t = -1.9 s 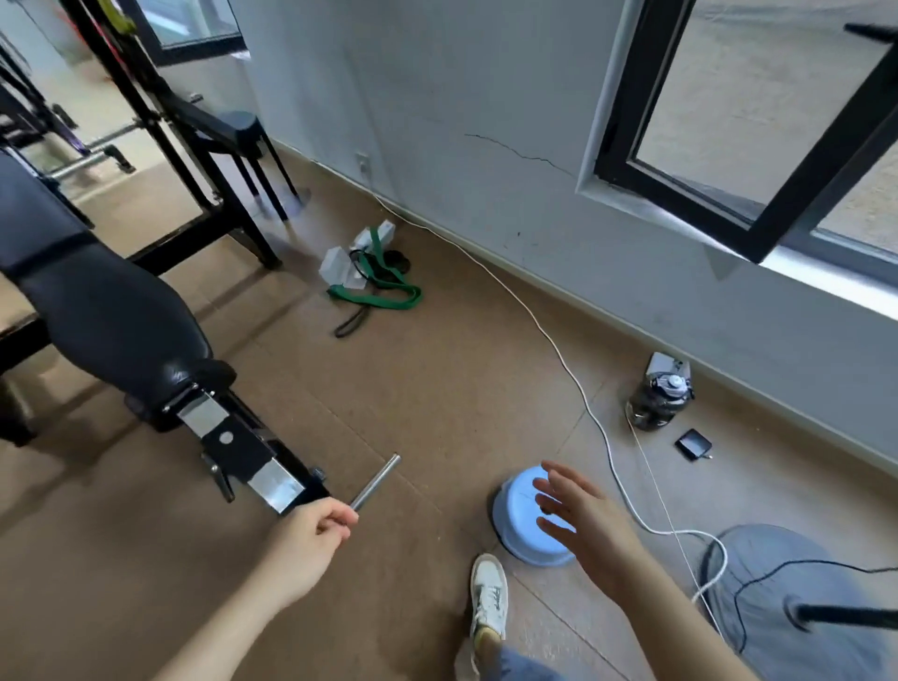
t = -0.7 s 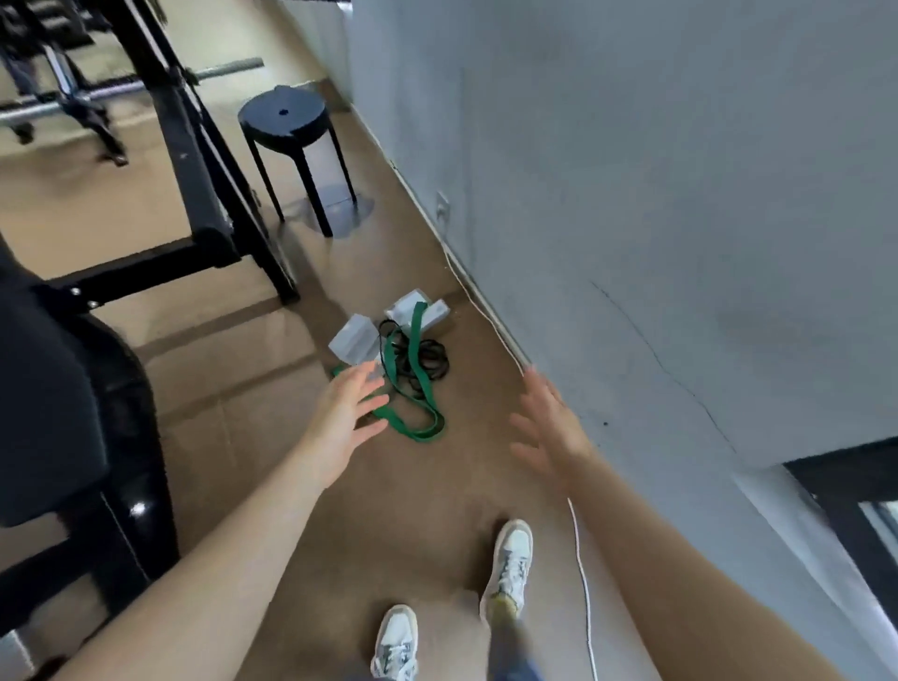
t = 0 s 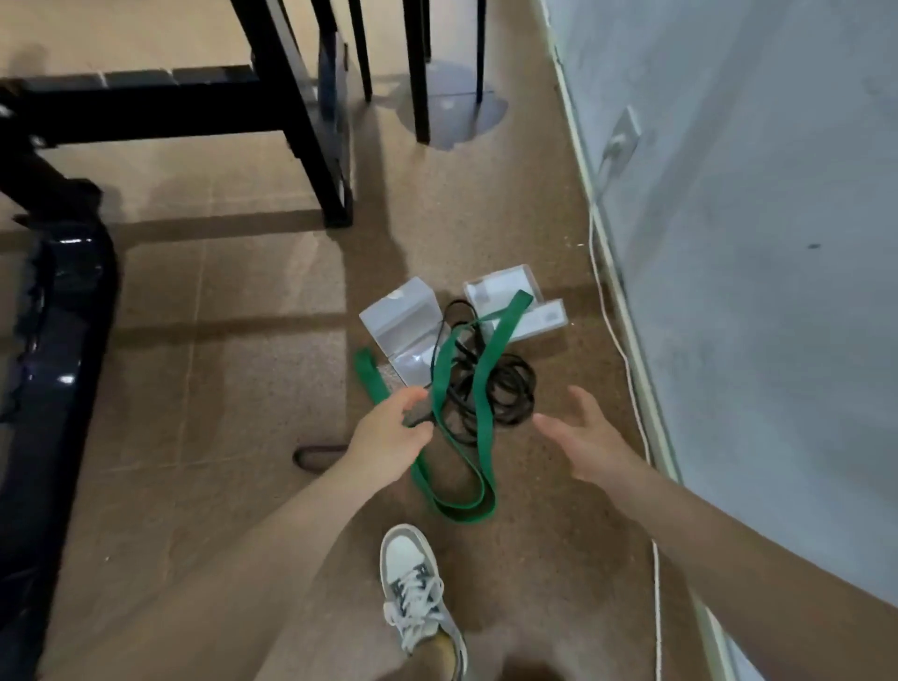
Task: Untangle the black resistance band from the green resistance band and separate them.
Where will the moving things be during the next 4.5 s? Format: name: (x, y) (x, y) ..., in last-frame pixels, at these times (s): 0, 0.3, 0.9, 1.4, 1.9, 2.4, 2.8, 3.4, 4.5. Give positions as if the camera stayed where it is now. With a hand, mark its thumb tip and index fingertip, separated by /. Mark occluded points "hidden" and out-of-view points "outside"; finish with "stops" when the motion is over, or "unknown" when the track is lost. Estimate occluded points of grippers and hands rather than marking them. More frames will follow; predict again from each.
green resistance band: (474, 407) (474, 407) (458, 414) (479, 437) (498, 446) (461, 480) (457, 463) (415, 642) (415, 642)
black resistance band: (498, 386) (498, 386) (498, 386) (527, 452) (514, 411) (491, 417) (483, 415) (453, 492) (453, 492)
clear plastic box with small white sticker: (407, 327) (407, 327) (407, 327) (407, 327) (407, 327) (407, 327) (407, 327) (407, 327) (325, 532)
clear plastic box with white-lined lid: (514, 303) (514, 303) (514, 303) (531, 387) (560, 488) (560, 488) (560, 488) (560, 488) (520, 562)
left hand: (431, 420)/(428, 386) (469, 387)/(444, 356) (457, 384)/(456, 351) (481, 452)/(493, 407) (511, 435)/(512, 422) (473, 423)/(455, 384) (451, 440)/(446, 441) (411, 414)/(408, 405) (306, 577)/(297, 573)
right hand: (531, 411)/(566, 383) (502, 374)/(520, 319) (514, 380)/(510, 363) (522, 426)/(528, 401) (500, 471)/(529, 409) (486, 478)/(509, 454) (503, 427)/(526, 396) (529, 454)/(531, 413) (586, 530)/(581, 518)

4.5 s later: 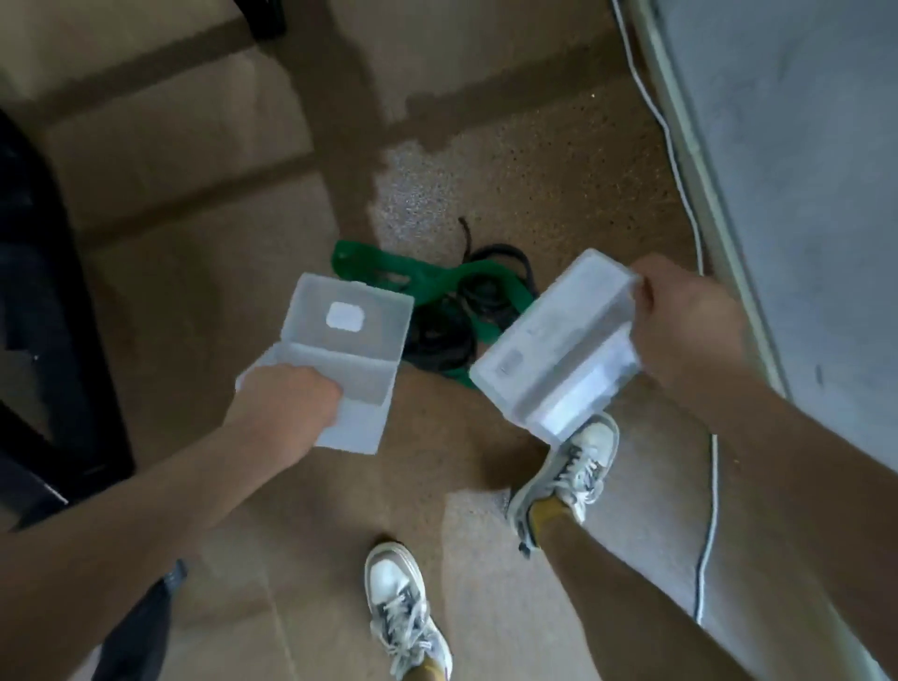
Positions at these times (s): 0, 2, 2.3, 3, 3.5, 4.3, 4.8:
black resistance band: (460, 316) outside hidden outside (565, 627) (574, 625) (585, 610)
clear plastic box with small white sticker: (340, 361) (344, 423) stops
clear plastic box with white-lined lid: (565, 348) (491, 504) stops
left hand: (331, 406)/(323, 405) outside unknown

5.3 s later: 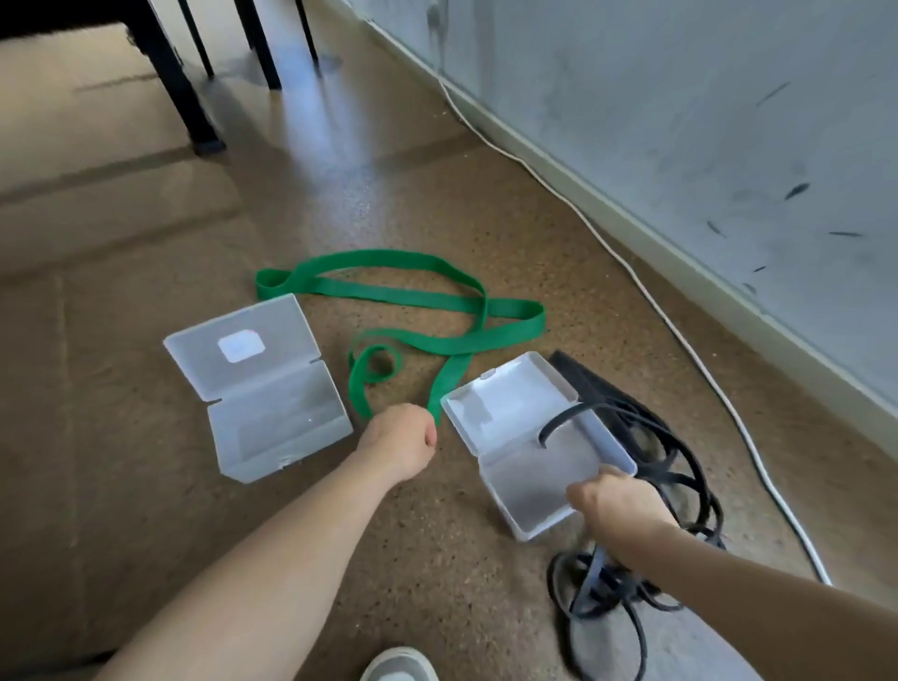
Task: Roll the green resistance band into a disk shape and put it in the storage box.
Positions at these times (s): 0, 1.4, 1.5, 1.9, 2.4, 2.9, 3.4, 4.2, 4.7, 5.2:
green resistance band: (414, 330) hidden hidden hidden outside (520, 618) (682, 483) hidden outside outside
clear plastic box with white-lined lid: (533, 444) (607, 551) stops

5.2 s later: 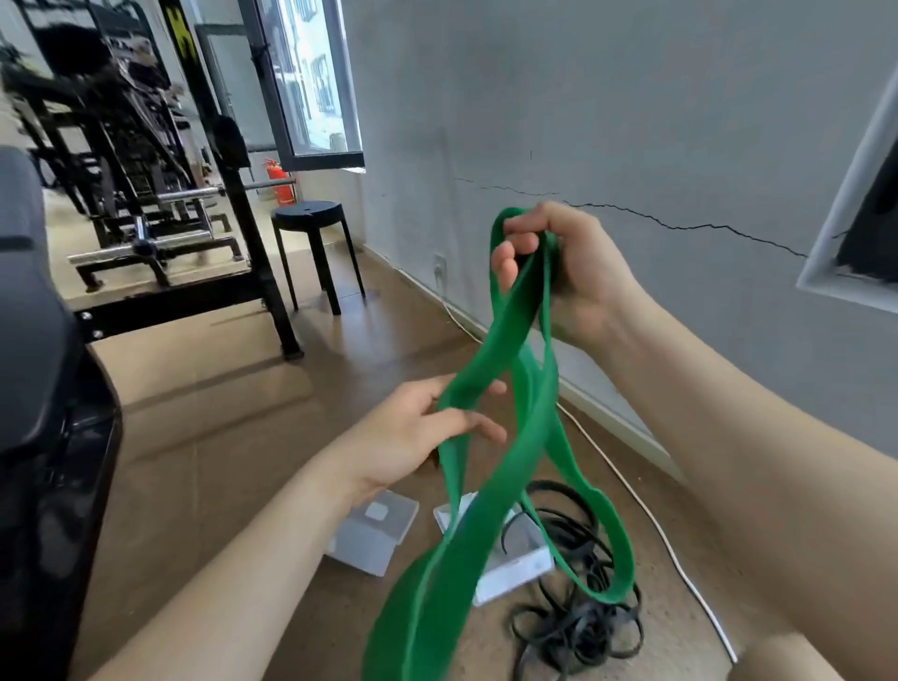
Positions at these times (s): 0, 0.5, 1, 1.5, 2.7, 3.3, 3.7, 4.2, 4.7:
green resistance band: (498, 407) (478, 525) (442, 424) (617, 415) (444, 446) (453, 445) (471, 456) (499, 465) (471, 464)
left hand: (478, 412)/(502, 396) (375, 232)/(368, 270) (553, 79)/(417, 138) (467, 141)/(389, 196) (415, 307)/(416, 296) (439, 329)/(444, 306) (457, 342)/(464, 338) (482, 354)/(499, 349) (475, 364)/(476, 359)
right hand: (505, 227)/(531, 236) (585, 455)/(590, 465) (438, 413)/(450, 350) (578, 287)/(563, 241) (435, 404)/(431, 407) (441, 390)/(435, 412) (471, 371)/(467, 373) (491, 359)/(492, 351) (485, 354)/(491, 359)

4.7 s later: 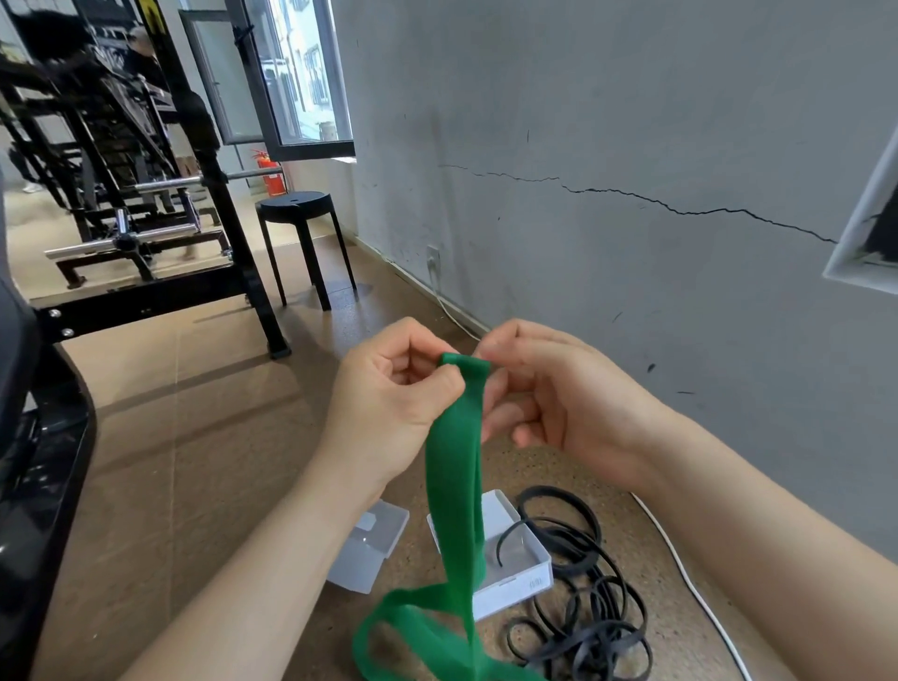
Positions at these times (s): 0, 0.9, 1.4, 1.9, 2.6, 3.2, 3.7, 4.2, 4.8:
green resistance band: (456, 498) (485, 503) (489, 505) (494, 518) (490, 514) (504, 533) (495, 550) (482, 514) (474, 518)
left hand: (462, 372)/(463, 365) (461, 372)/(462, 355) (480, 392)/(477, 356) (479, 396)/(494, 368) (453, 373)/(472, 359) (492, 452)/(509, 379) (454, 436)/(474, 423) (488, 410)/(480, 360) (454, 385)/(458, 383)
right hand: (474, 359)/(482, 365) (465, 381)/(464, 366) (476, 376)/(471, 355) (465, 364)/(465, 369) (460, 371)/(462, 381) (474, 431)/(465, 388) (456, 419)/(447, 428) (472, 379)/(485, 340) (462, 361)/(467, 365)

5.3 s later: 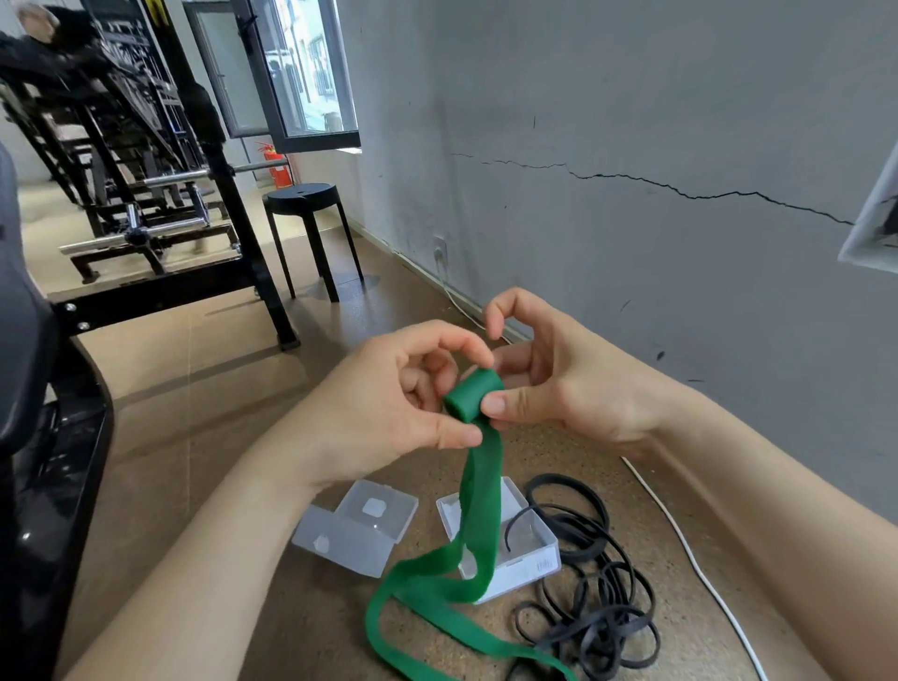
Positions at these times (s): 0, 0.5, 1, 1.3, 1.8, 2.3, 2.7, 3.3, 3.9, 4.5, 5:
green resistance band: (480, 513) (498, 535) (481, 522) (467, 536) (470, 497) (477, 501) (489, 502) (457, 532) (491, 499) (475, 485) (500, 492)
left hand: (486, 448)/(505, 360) (478, 470)/(484, 424) (477, 472)/(498, 382) (461, 473)/(485, 402) (476, 384)/(463, 342) (471, 406)/(481, 360) (476, 413)/(484, 357) (464, 477)/(482, 392) (445, 418)/(460, 362) (472, 398)/(489, 330) (444, 420)/(476, 363)
right hand: (482, 409)/(492, 344) (457, 416)/(441, 388) (464, 419)/(472, 352) (452, 418)/(436, 398) (469, 358)/(472, 323) (482, 355)/(452, 383) (480, 363)/(478, 332) (447, 420)/(427, 376) (434, 427)/(432, 383) (462, 377)/(470, 336) (452, 426)/(454, 349)

